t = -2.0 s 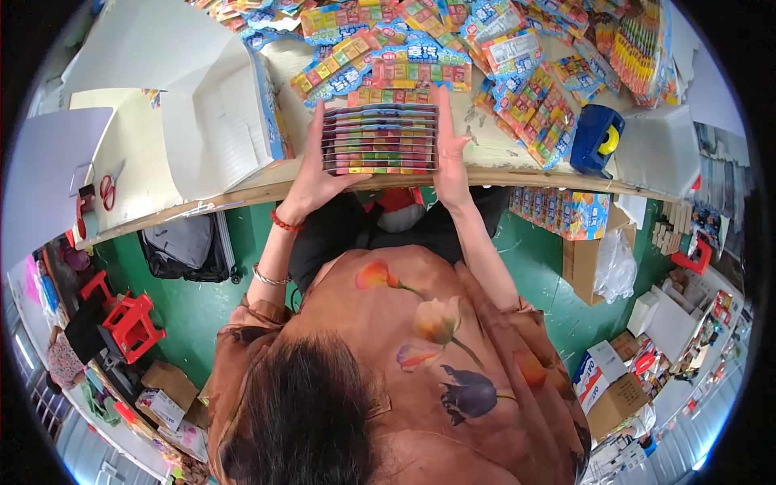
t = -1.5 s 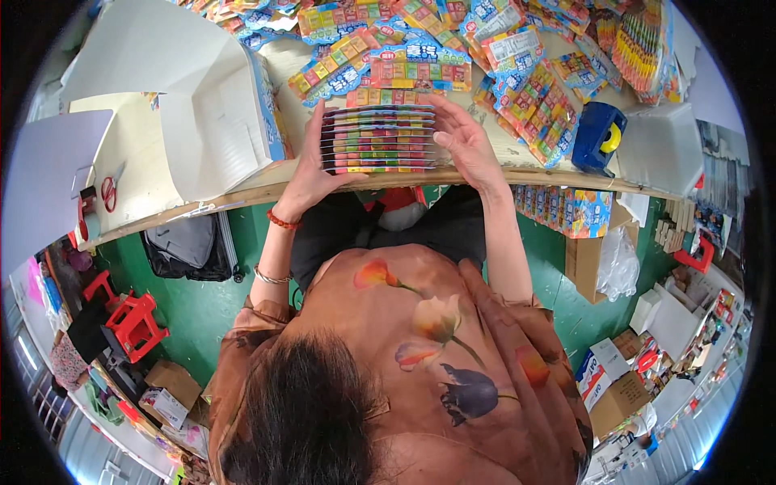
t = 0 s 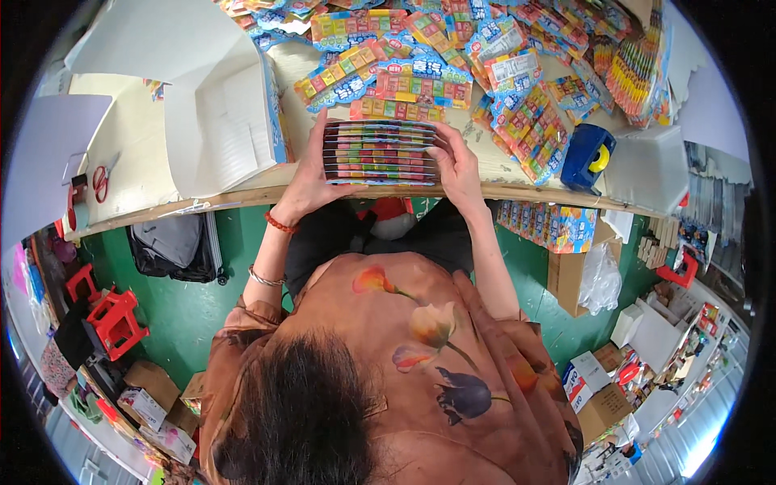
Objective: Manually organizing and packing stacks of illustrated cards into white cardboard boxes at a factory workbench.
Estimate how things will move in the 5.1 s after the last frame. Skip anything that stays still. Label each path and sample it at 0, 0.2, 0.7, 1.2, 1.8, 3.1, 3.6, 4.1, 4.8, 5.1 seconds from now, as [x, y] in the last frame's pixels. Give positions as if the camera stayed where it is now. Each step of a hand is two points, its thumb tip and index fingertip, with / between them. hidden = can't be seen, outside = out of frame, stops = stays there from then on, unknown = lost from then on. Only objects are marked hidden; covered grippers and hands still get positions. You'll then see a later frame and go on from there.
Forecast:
white cardboard box with lid: [226, 124] [226, 124] [226, 124] [226, 124] [226, 124] [226, 124] [226, 124] [231, 115] [213, 80] [215, 90]
stack of colorful cards: [381, 153] [380, 152] [382, 152] [380, 146] [393, 151] [258, 123] [265, 119] [270, 133] [243, 90] [232, 102]
left hand: [364, 185]/[329, 109] [364, 183]/[337, 116] [365, 187]/[344, 121] [372, 184]/[328, 100] [382, 181]/[358, 113] [251, 150]/[224, 107] [251, 163]/[236, 95] [249, 178]/[216, 116] [253, 128]/[217, 65] [444, 97]/[438, 78]
right hand: [433, 145]/[431, 123] [433, 146]/[432, 123] [441, 86]/[448, 57] [411, 111]/[406, 107] [422, 177]/[417, 109] [286, 121]/[279, 119] [285, 139]/[268, 124] [289, 85]/[291, 74] [440, 67]/[446, 51] [504, 89]/[534, 53]

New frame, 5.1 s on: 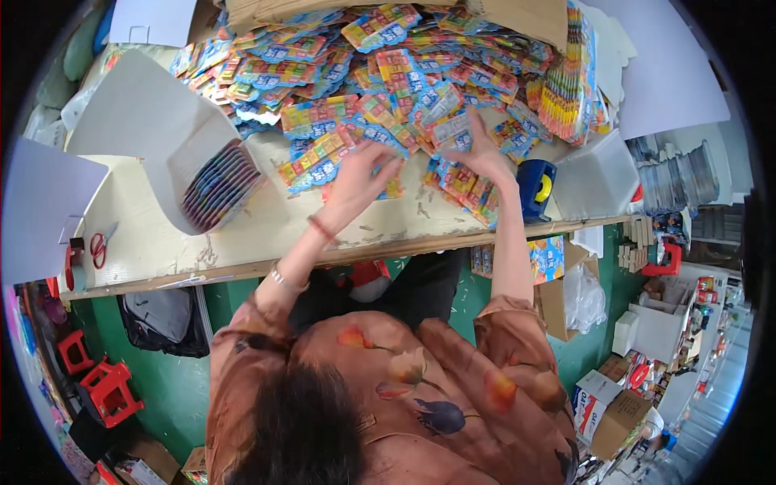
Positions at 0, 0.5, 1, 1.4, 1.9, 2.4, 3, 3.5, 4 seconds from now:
stack of colorful cards: [453, 131] [444, 117] [418, 132] [401, 120] [430, 170] [434, 162] [500, 213] [489, 190] [485, 186]
left hand: [394, 168]/[388, 152] [416, 107]/[406, 98] [394, 125]/[385, 120] [375, 125]/[372, 121] [371, 162]/[374, 158] [399, 178]/[389, 162] [471, 250]/[481, 222] [458, 177]/[445, 145] [435, 174]/[410, 139]
right hand: [449, 148]/[470, 108] [461, 122]/[466, 103] [472, 130]/[472, 126] [455, 177]/[451, 168] [458, 190]/[458, 187] [436, 175]/[437, 179] [497, 212]/[493, 206] [497, 185]/[488, 186] [495, 185]/[484, 180]

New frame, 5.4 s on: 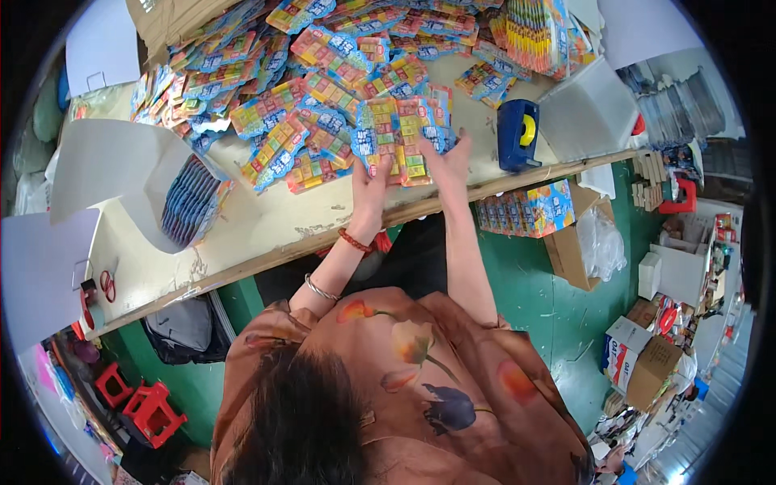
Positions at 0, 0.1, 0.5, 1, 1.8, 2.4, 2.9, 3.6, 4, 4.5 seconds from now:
stack of colorful cards: [404, 137] [404, 144] [405, 152] [388, 148] [330, 208] [329, 218] [332, 212] [321, 202] [322, 218] [321, 216]
blue-edged yellow illustrated card: [275, 153] [275, 153] [275, 153] [275, 153] [275, 153] [275, 153] [275, 153] [275, 153] [275, 153] [265, 128]
left hand: [386, 156]/[380, 148] [389, 160]/[382, 151] [388, 174]/[383, 165] [374, 177]/[369, 165] [330, 226]/[279, 184] [322, 233]/[285, 185] [321, 242]/[304, 201] [328, 236]/[260, 184] [318, 237]/[291, 201] [314, 243]/[291, 203]
right hand: [420, 139]/[455, 132] [421, 145]/[453, 134] [414, 158]/[438, 139] [402, 152]/[434, 109] [347, 216]/[318, 177] [357, 208]/[346, 188] [337, 147]/[343, 127] [287, 181]/[288, 171] [331, 171]/[322, 175] [292, 104]/[297, 104]

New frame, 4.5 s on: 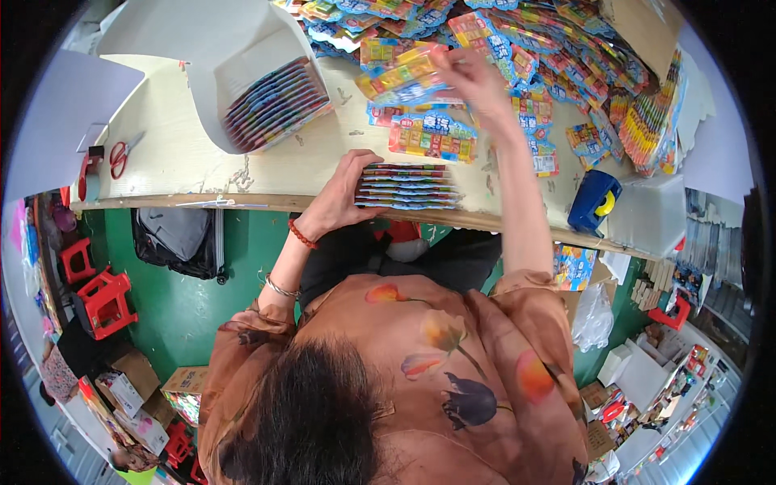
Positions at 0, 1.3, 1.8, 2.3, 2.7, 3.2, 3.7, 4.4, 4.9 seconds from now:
stack of colorful cards: [406, 187] [428, 176] [433, 175] [416, 172] [388, 169] stops
blue-edged card with white label: [542, 159] [538, 161] [479, 133] hidden hidden hidden hidden hidden hidden
blue-edged illustrated card: [532, 113] [532, 113] [532, 113] [532, 113] [532, 113] [463, 52] hidden hidden hidden
left hand: [383, 209]/[383, 160] [403, 203]/[407, 141] [406, 204]/[412, 128] [395, 203]/[369, 116] [370, 203]/[353, 123] [368, 205]/[356, 122] [381, 200]/[343, 111] [368, 201]/[344, 117] [369, 203]/[341, 116]
right hand: [439, 68]/[439, 71] [515, 168]/[536, 150] [520, 139]/[515, 131] [475, 148]/[452, 137] [459, 127]/[449, 112] [500, 75]/[499, 71] [476, 164]/[452, 123] [453, 167]/[439, 132] [437, 162]/[436, 135]

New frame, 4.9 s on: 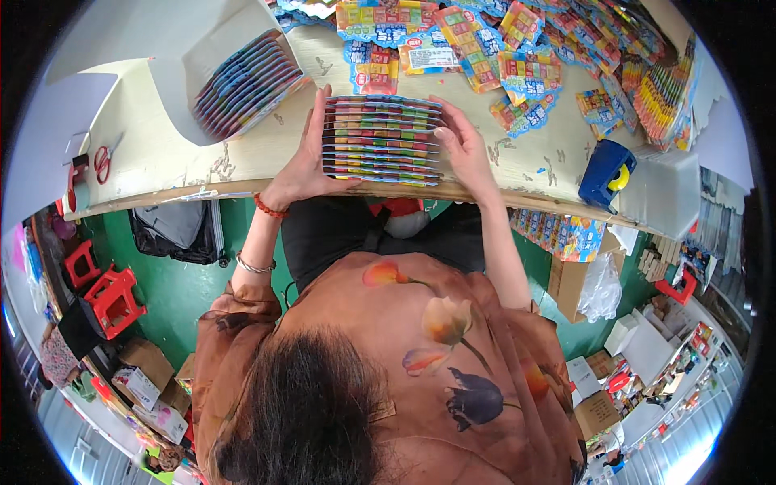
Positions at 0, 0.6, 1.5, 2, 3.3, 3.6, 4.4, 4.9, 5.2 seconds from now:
white cardboard box with lid: [233, 73] [233, 73] [233, 73] [233, 73] [233, 73] [233, 73] [229, 46] [226, 42] [229, 66]
stack of colorful cards: [249, 85] [249, 85] [249, 85] [249, 85] [249, 85] [249, 85] [249, 85] [247, 78] [249, 113]
stack of colorful cards: [382, 141] [383, 138] [382, 143] [385, 141] [201, 32] [218, 30] [226, 31] [223, 30] [225, 47]
left hand: [359, 179]/[319, 89] [362, 178]/[330, 92] [362, 176]/[339, 94] [361, 174]/[321, 89] [206, 65]/[172, 26] [225, 58]/[199, 15] [218, 45]/[184, 34] [193, 79]/[167, 73] [186, 119]/[192, 101]
right hand: [431, 130]/[429, 101] [438, 122]/[444, 97] [438, 135]/[442, 113] [434, 134]/[439, 106] [257, 27]/outside [262, 16]/[216, 1] outside outside [299, 2]/outside

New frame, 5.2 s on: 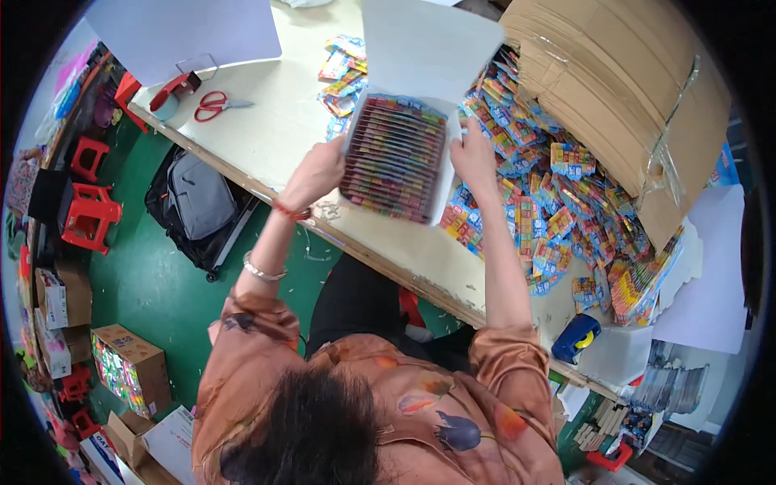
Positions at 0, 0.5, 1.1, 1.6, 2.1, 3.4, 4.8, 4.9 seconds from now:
white cardboard box with lid: [400, 148] [396, 215] [402, 226] [406, 227] [406, 218] [404, 218] [399, 214] [397, 214]
stack of colorful cards: [388, 189] [378, 251] [387, 260] [393, 263] [390, 257] [388, 254] [374, 239] [372, 240]
stack of colorful cards: [401, 131] [401, 194] [409, 207] [413, 207] [416, 196] [416, 197] [412, 192] [410, 192]
left hand: [343, 153]/[351, 143] [341, 212]/[320, 187] [341, 244]/[359, 210] [362, 255]/[366, 220] [358, 250]/[359, 218] [385, 177]/[386, 171] [408, 288]/[418, 262] [411, 296]/[414, 267]
right hand: [459, 141]/[463, 128] [436, 197]/[430, 177] [395, 173]/[394, 171] [377, 195]/[369, 179] [387, 148]/[389, 146] [397, 161]/[397, 153] [416, 246]/[426, 233] [415, 243]/[437, 203]

